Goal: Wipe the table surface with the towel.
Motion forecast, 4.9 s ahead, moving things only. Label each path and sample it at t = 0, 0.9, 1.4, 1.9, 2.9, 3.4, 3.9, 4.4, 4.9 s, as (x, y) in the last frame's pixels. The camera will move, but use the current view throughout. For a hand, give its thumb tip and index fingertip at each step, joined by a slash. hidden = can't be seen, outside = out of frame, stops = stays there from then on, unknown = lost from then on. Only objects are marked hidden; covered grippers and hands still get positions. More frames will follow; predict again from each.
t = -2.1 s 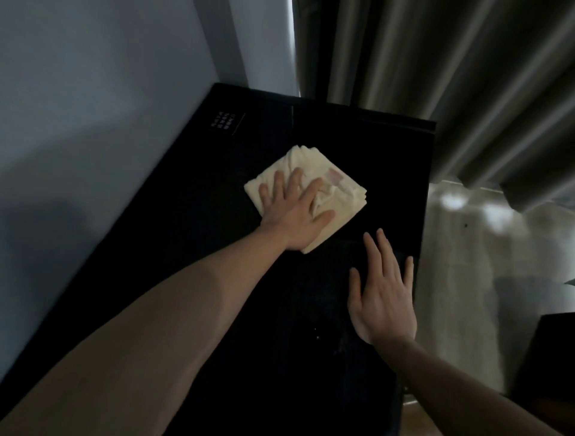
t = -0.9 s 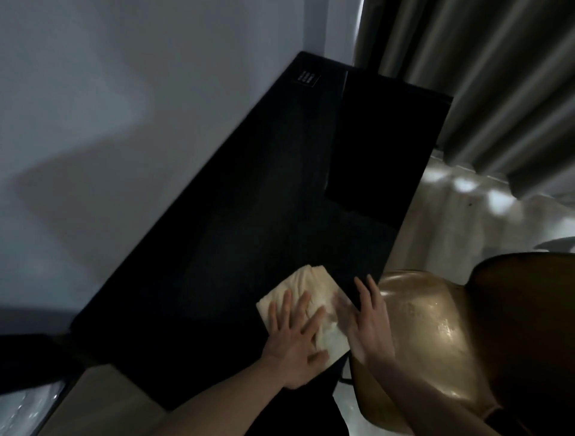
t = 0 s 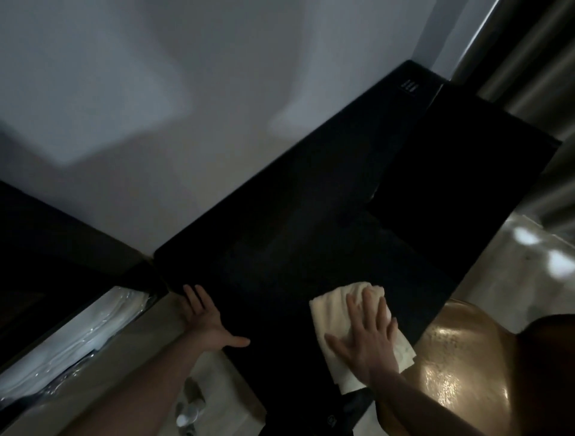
folded pale yellow towel: (358, 334) (248, 259) (288, 308) (263, 274) (273, 294) (278, 304) (303, 279) (356, 227) (395, 185)
left hand: (252, 339)/(192, 288) (250, 344)/(207, 286) (254, 342)/(198, 283) (250, 341)/(203, 280) (252, 348)/(197, 282) (282, 341)/(284, 286) (323, 307)/(311, 260) (379, 249)/(363, 211) (415, 203)/(401, 172)
right hand: (327, 335)/(351, 293) (220, 270)/(229, 230) (272, 326)/(280, 277) (237, 290)/(239, 249) (256, 305)/(272, 271) (324, 319)/(332, 285) (401, 290)/(416, 265) (434, 242)/(446, 221) (453, 204)/(464, 191)

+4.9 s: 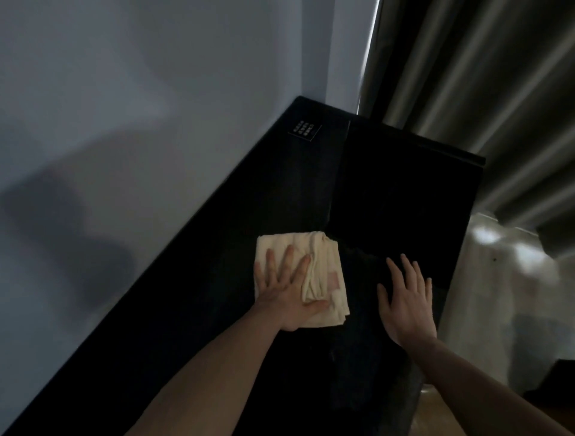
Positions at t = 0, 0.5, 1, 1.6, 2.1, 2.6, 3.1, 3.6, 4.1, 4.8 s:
folded pale yellow towel: (300, 280) (332, 215) (350, 172) (347, 156) (319, 147) (301, 171) (300, 194) (352, 163) (351, 183) (339, 261)
left hand: (330, 305)/(307, 255) (358, 235)/(336, 197) (376, 187)/(355, 156) (369, 170)/(348, 143) (347, 155)/(314, 136) (325, 182)/(294, 159) (327, 210)/(299, 179) (386, 176)/(353, 150) (378, 201)/(352, 168) (364, 289)/(341, 241)
right hand: (381, 285)/(391, 261) (385, 280)/(392, 258) (384, 280)/(391, 256) (384, 278)/(390, 254) (385, 278)/(391, 255) (385, 278)/(391, 255) (385, 278)/(392, 256) (384, 278)/(390, 254) (384, 277)/(391, 255) (398, 291)/(408, 259)

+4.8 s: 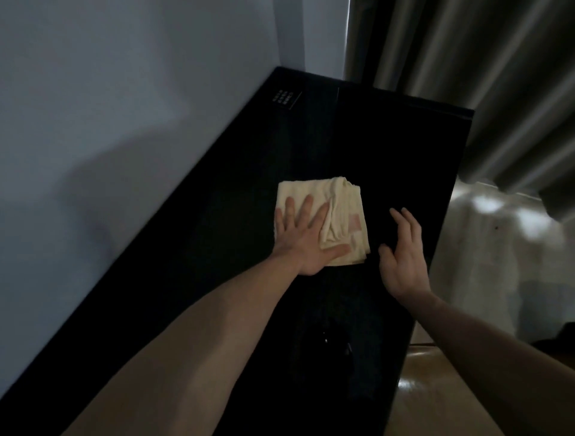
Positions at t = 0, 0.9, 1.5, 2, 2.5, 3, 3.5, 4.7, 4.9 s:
folded pale yellow towel: (321, 222) (297, 335) outside outside outside outside outside (190, 413) (220, 352)
left hand: (347, 247)/(323, 202) outside outside outside outside outside outside outside outside/(74, 407)
right hand: (383, 247)/(392, 213) (250, 335)/(290, 278) outside outside/(244, 381) outside outside/(63, 400) outside/(70, 388) outside/(178, 375) (171, 380)/(207, 322)

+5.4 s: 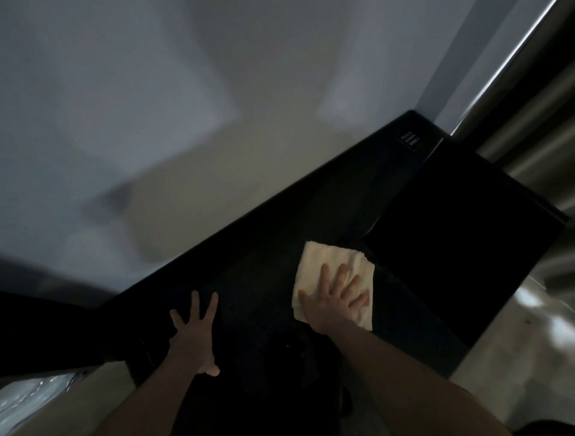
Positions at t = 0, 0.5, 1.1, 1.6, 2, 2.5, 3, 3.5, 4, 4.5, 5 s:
folded pale yellow towel: (334, 286) (344, 303) (412, 217) (451, 175) (461, 161) (427, 178) (362, 235) (314, 277) (285, 285) (203, 340) (223, 326)
left hand: (220, 371)/(215, 291) (227, 348)/(222, 281) (330, 251)/(334, 206) (342, 224)/(350, 180) (342, 226)/(353, 178) (345, 222)/(350, 180) (319, 268)/(311, 239) (181, 393)/(137, 351) (184, 411)/(136, 335) (184, 410)/(126, 340) (184, 410)/(126, 347)
right hand: (299, 291)/(327, 266) (309, 305)/(342, 281) (382, 214)/(408, 202) (427, 171)/(446, 163) (436, 156)/(455, 149) (403, 179)/(417, 166) (337, 243)/(348, 218) (291, 289)/(304, 255) (250, 307)/(270, 265) (175, 373)/(177, 326) (189, 348)/(202, 307)

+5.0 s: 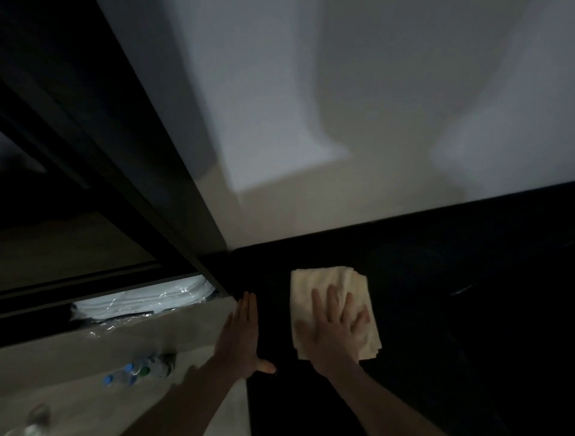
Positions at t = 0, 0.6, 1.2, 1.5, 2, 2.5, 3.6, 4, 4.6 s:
folded pale yellow towel: (333, 314) (320, 328) (386, 296) (443, 282) (527, 264) outside outside outside (541, 233)
left hand: (277, 370)/(249, 291) (341, 358)/(324, 308) (411, 323)/(399, 278) (462, 309)/(461, 272) (548, 288)/(547, 255) outside outside outside (564, 250)/(549, 220)
right hand: (300, 318)/(318, 288) (423, 361)/(441, 331) (532, 343)/(557, 326) outside outside outside outside stops

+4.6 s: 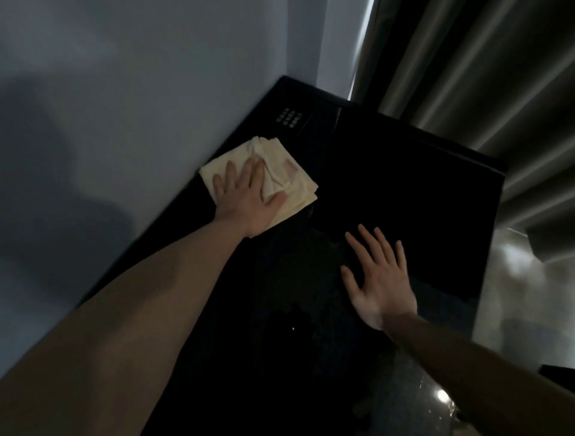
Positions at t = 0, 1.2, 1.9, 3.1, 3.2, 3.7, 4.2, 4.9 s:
folded pale yellow towel: (258, 184) (118, 394) (208, 270) outside outside outside (174, 320) (270, 190)
left hand: (284, 192)/(258, 161) (159, 398)/(112, 348) (236, 282)/(202, 242) outside outside outside/(62, 426) (206, 334)/(175, 287) (297, 198)/(270, 166)
right hand: (345, 265)/(351, 233) (274, 416)/(286, 365) (276, 415)/(285, 365) (276, 410)/(289, 366) (276, 409)/(289, 365) (275, 412)/(287, 366) (279, 409)/(285, 366) (365, 313)/(364, 283)

